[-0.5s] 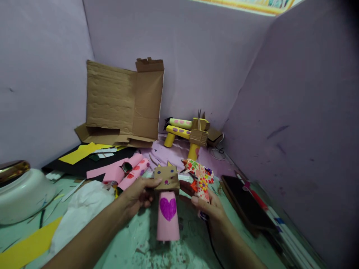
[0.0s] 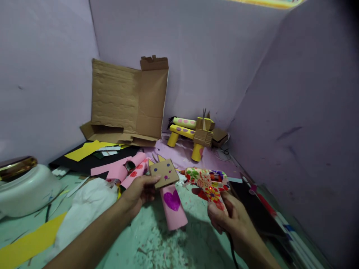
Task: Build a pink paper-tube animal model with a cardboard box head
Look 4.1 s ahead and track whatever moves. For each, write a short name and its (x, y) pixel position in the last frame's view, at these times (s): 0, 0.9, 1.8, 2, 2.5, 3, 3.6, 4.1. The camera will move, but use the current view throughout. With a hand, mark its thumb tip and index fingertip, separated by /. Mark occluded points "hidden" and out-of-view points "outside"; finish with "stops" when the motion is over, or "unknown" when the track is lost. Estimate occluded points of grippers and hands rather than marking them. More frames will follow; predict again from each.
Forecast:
floral-patterned hot glue gun: (204, 180) (203, 184) (196, 185) (194, 187) (194, 185) (198, 179) (197, 164) (187, 171)
pink tube animal with cardboard box head: (168, 188) (171, 181) (173, 180) (171, 180) (168, 179) (170, 179) (164, 175) (174, 177)
left hand: (161, 176)/(162, 177) (164, 177)/(161, 168) (161, 178)/(160, 168) (160, 178)/(159, 169) (160, 177)/(159, 169) (160, 178)/(159, 170) (151, 169)/(151, 164) (157, 169)/(154, 161)

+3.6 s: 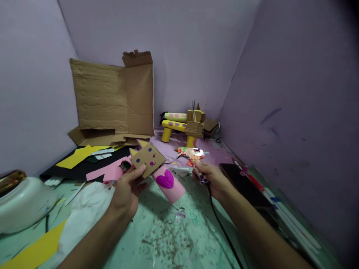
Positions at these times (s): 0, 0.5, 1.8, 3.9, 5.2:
floral-patterned hot glue gun: (192, 156) (186, 163) (182, 164) stops
pink tube animal with cardboard box head: (158, 170) (161, 170) (188, 169) (194, 174) (195, 178)
left hand: (146, 166)/(145, 161) (151, 165)/(148, 158) (194, 160)/(190, 147) unknown
right hand: (194, 161)/(197, 166) (187, 170)/(187, 165) (182, 202)/(185, 188) (204, 169)/(205, 155) (202, 173)/(202, 153)

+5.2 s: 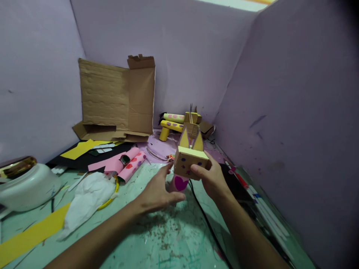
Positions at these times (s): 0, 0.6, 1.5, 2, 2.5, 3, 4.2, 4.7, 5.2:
pink tube animal with cardboard box head: (186, 170) (171, 175) (173, 175) (171, 176) (163, 166) (170, 171) (172, 176) stops
left hand: (184, 196)/(179, 164) (169, 181)/(167, 161) (168, 181)/(169, 163) (169, 178)/(168, 159) (158, 160)/(160, 149) (166, 167)/(169, 155) (171, 175)/(172, 159) (171, 179)/(172, 160) (169, 181)/(172, 162)
right hand: (191, 166)/(193, 150) (170, 183)/(177, 154) (171, 182)/(178, 155) (182, 184)/(186, 148) (164, 203)/(161, 177) (163, 200)/(165, 190) (158, 199)/(167, 192) unknown

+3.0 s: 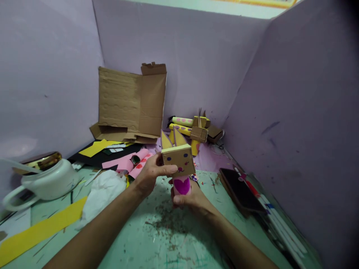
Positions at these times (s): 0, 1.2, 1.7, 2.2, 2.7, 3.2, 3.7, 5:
pink tube animal with cardboard box head: (180, 173) (182, 178) (183, 179) (182, 181) (174, 164) (185, 178) (192, 165) (184, 179)
left hand: (177, 168)/(179, 157) (182, 176)/(182, 161) (181, 180)/(182, 162) (180, 182)/(181, 165) (169, 166)/(172, 149) (183, 174)/(179, 152) (187, 187)/(177, 162) unknown

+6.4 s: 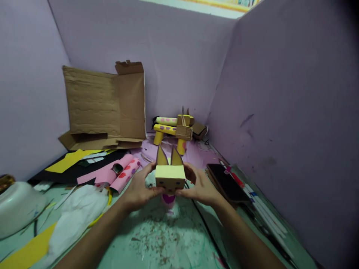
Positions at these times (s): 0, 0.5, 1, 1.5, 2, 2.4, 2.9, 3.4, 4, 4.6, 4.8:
pink tube animal with cardboard box head: (169, 185) (170, 186) (171, 185) (171, 185) (171, 183) (171, 185) (184, 167) (181, 167) (172, 176) (168, 177) (163, 170)
left hand: (166, 187)/(163, 163) (166, 188)/(163, 162) (166, 190)/(164, 163) (166, 189)/(163, 162) (166, 189)/(164, 162) (166, 189)/(164, 164) (162, 187)/(154, 156) (174, 197)/(168, 174) (176, 199)/(170, 199) (174, 195)/(171, 191) (169, 192)/(167, 188)
right hand: (175, 196)/(175, 165) (175, 196)/(176, 167) (176, 195)/(175, 169) (176, 196)/(175, 169) (177, 196)/(176, 168) (177, 195)/(176, 169) (193, 170)/(191, 157) (190, 161)/(186, 162) (180, 170)/(178, 166) (191, 163)/(182, 158) (198, 157)/(187, 158)

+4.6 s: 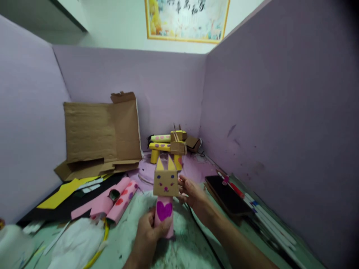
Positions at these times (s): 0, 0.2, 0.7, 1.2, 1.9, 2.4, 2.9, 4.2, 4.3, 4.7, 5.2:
pink tube animal with cardboard box head: (165, 195) (160, 188) (159, 189) (172, 190) (179, 194) (185, 193) (165, 204) (166, 209) (166, 208) (165, 207) (163, 203)
left hand: (172, 214)/(170, 210) (167, 211)/(166, 207) (164, 208)/(165, 209) (168, 215)/(171, 214) (167, 210)/(167, 198) (158, 208)/(167, 205) (177, 235)/(170, 207) (138, 193)/(139, 180) (132, 187)/(140, 181) (123, 183)/(139, 182) (126, 190)/(148, 209)
right hand: (185, 178)/(177, 174) (191, 171)/(182, 173) (186, 176)/(182, 178) (189, 172)/(182, 176) (192, 188)/(185, 175) (204, 176)/(190, 172) (180, 195)/(175, 177) (163, 212)/(172, 175) (164, 212)/(172, 174) (166, 210)/(174, 169) (180, 195)/(180, 170)

